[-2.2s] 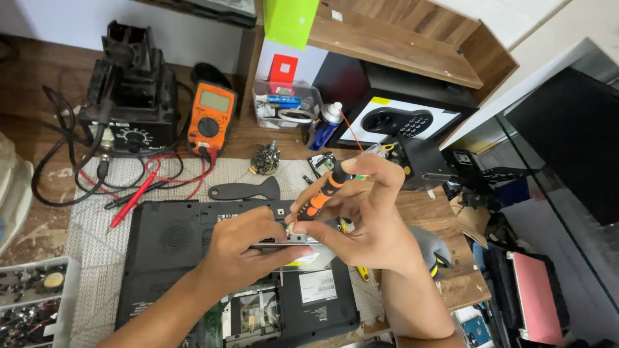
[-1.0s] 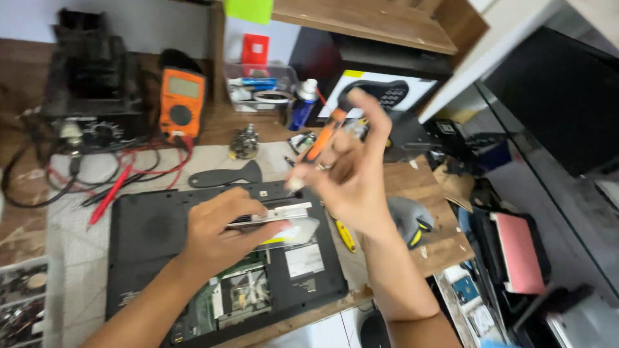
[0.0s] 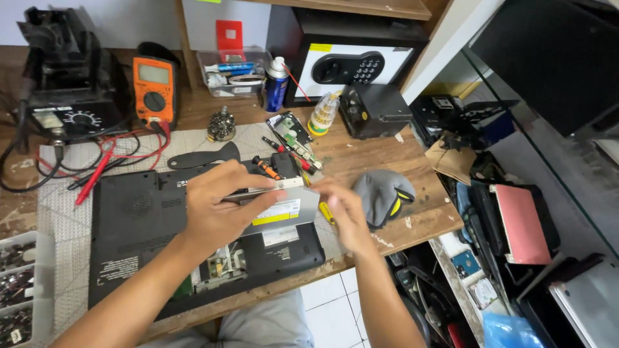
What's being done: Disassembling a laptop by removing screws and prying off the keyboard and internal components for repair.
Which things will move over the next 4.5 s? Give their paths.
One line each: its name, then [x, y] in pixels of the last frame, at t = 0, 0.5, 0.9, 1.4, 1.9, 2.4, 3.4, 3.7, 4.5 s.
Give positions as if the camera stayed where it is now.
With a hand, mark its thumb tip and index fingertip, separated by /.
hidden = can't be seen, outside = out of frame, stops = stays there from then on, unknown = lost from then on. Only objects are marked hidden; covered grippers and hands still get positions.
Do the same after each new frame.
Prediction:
silver optical drive: [279, 202] [309, 218] [315, 206] [356, 199] [363, 180] [388, 182] [409, 205] [408, 210] [356, 236]
gray and yellow cloth: [384, 195] [384, 195] [384, 195] [384, 195] [387, 187] [368, 157] stops
left hand: [282, 188]/[275, 183] [308, 214]/[293, 204] [312, 212]/[294, 168] [319, 209]/[306, 175] [320, 184]/[306, 156] [344, 189]/[329, 162] [385, 232]/[374, 198] [379, 237]/[373, 204] [203, 248]/[199, 228]
right hand: [331, 195]/[310, 192] [354, 195]/[294, 217] [341, 203]/[327, 181] [362, 217]/[366, 193] [369, 206]/[405, 178] [411, 198]/[388, 206] [411, 211]/[419, 211] [412, 212]/[426, 204] [240, 235]/[238, 232]

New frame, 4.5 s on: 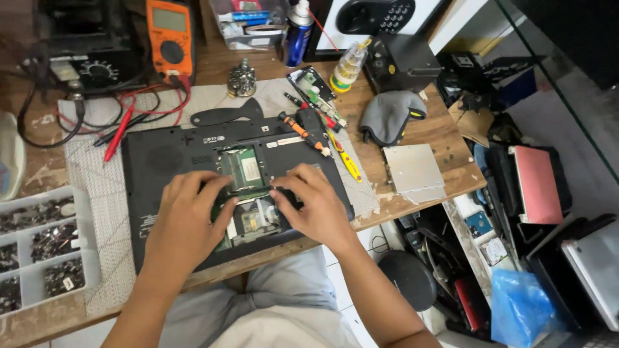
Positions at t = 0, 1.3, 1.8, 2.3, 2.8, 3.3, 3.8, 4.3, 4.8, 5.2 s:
black laptop: [237, 191] [235, 191] [239, 191] [241, 185] [236, 155] [225, 134] stops
black laptop keyboard with silver back: hidden hidden hidden [241, 198] [241, 198] [241, 198] [241, 198] [238, 197] [242, 191] [239, 180]
left hand: [234, 203]/[228, 183] [192, 281]/[129, 227] [180, 273]/[97, 227] [198, 252]/[124, 229] [197, 247]/[142, 223] [196, 250]/[145, 228] [193, 251]/[145, 221] [214, 243]/[194, 192] [208, 223]/[196, 190] [198, 165]/[167, 167]
right hand: [272, 190]/[270, 186] [331, 220]/[344, 197] [334, 212]/[354, 195] [342, 198]/[347, 169] [347, 134]/[356, 113] [332, 30]/[347, 34] [331, 23]/outside [276, 232]/[274, 189] [287, 221]/[282, 185] [292, 145]/[301, 139]

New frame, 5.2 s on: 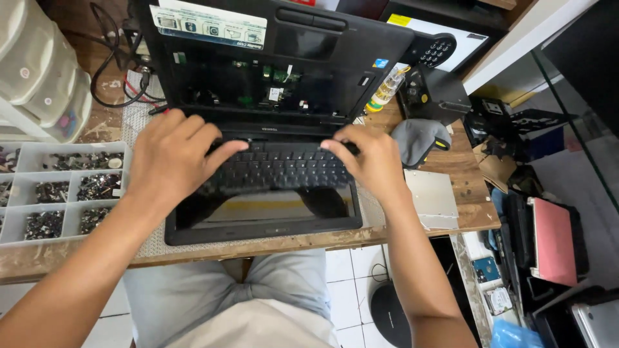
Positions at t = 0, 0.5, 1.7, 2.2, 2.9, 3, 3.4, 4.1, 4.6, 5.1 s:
black laptop keyboard with silver back: [272, 167] [263, 179] [272, 167] [261, 187] [266, 186] stops
left hand: [240, 146]/[213, 142] [231, 137]/[218, 105] [198, 147]/[159, 109] [251, 161]/[262, 148] [266, 146]/[273, 112] [250, 152]/[256, 138] [265, 205]/[267, 179] [264, 200]/[263, 183] [267, 193]/[263, 185] [261, 192]/[255, 192]
right hand: [325, 145]/[334, 142] [314, 139]/[321, 131] [286, 156]/[291, 151] [292, 198]/[297, 186] [323, 201]/[321, 205] [319, 192]/[325, 191] [280, 188]/[272, 183] [273, 193]/[273, 182] [276, 191]/[272, 181] [278, 190]/[272, 178]

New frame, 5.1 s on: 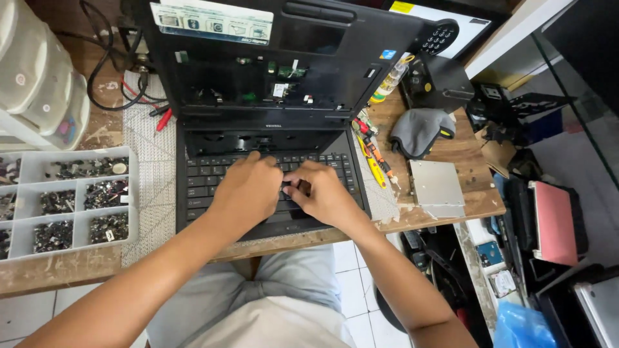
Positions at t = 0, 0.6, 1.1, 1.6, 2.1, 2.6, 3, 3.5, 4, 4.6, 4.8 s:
left hand: [270, 190]/[265, 191] [275, 192]/[271, 188] [276, 191]/[276, 186] [273, 200]/[273, 188] [298, 241]/[277, 190] [299, 245]/[276, 191] [297, 248]/[273, 195] [291, 245]/[274, 200] [270, 212]/[268, 182] [267, 184]/[270, 181] [268, 190]/[265, 187]
right hand: [289, 188]/[283, 177] [296, 173]/[293, 174] [314, 183]/[296, 185] [326, 182]/[302, 187] [369, 167]/[342, 161] [289, 160]/[264, 158] [230, 170]/[200, 176] [233, 199]/[203, 195] [282, 193]/[276, 180] [280, 188]/[279, 184] [285, 189]/[282, 186]

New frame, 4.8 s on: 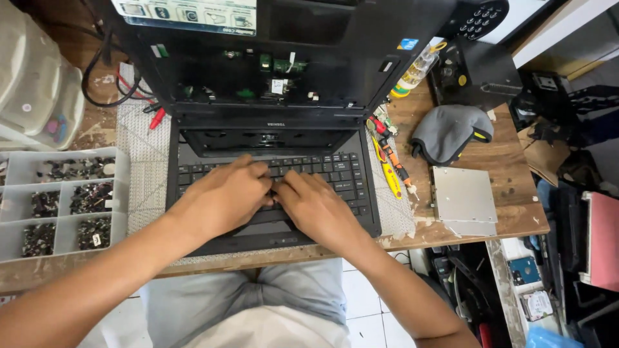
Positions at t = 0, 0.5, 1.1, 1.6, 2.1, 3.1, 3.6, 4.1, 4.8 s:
left hand: [265, 195]/[263, 191] [266, 194]/[258, 194] [272, 196]/[265, 191] [275, 201]/[272, 191] [273, 201]/[273, 191] [270, 193]/[267, 191] [275, 199]/[273, 192] [271, 199]/[269, 195] [292, 197]/[297, 169]
right hand: [280, 197]/[278, 193] [290, 199]/[283, 185] [289, 202]/[281, 195] [287, 201]/[284, 198] [287, 201]/[284, 198] [289, 194]/[290, 189] [289, 188]/[293, 197] [285, 184]/[292, 186] [301, 178]/[293, 180]

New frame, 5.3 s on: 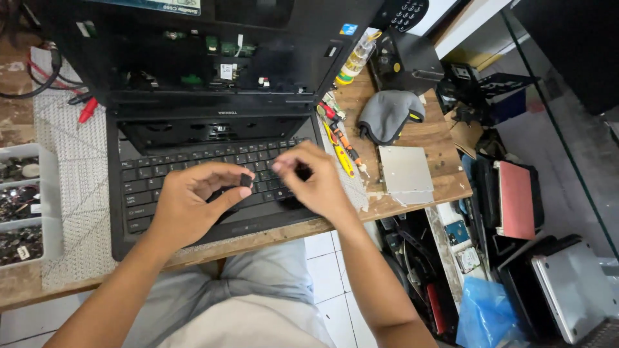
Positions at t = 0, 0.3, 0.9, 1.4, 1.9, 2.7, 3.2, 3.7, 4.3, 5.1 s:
small black keycap: [246, 181] [240, 176] [235, 173] [233, 182] [229, 179] [212, 168] [209, 170] [205, 173] [199, 169] [219, 177]
yellow utility knife: [340, 155] [329, 133] [282, 168] [264, 187] [261, 162] [244, 183] [239, 182] [232, 184] [259, 154] [251, 183]
left hand: [248, 192]/[248, 170] [243, 189]/[240, 166] [240, 183]/[233, 162] [242, 188]/[234, 171] [224, 178]/[221, 170] [212, 175]/[212, 156] [209, 177]/[204, 159] [211, 179]/[202, 163] [206, 176]/[201, 159] [224, 185]/[217, 165]
right hand: [275, 166]/[275, 162] [330, 145]/[332, 136] [300, 170]/[286, 175] [263, 183]/[260, 193] [275, 164]/[264, 172] [242, 181]/[243, 185] [240, 179]/[248, 194] [243, 181]/[254, 199] [271, 159]/[273, 174] [254, 177]/[261, 191]

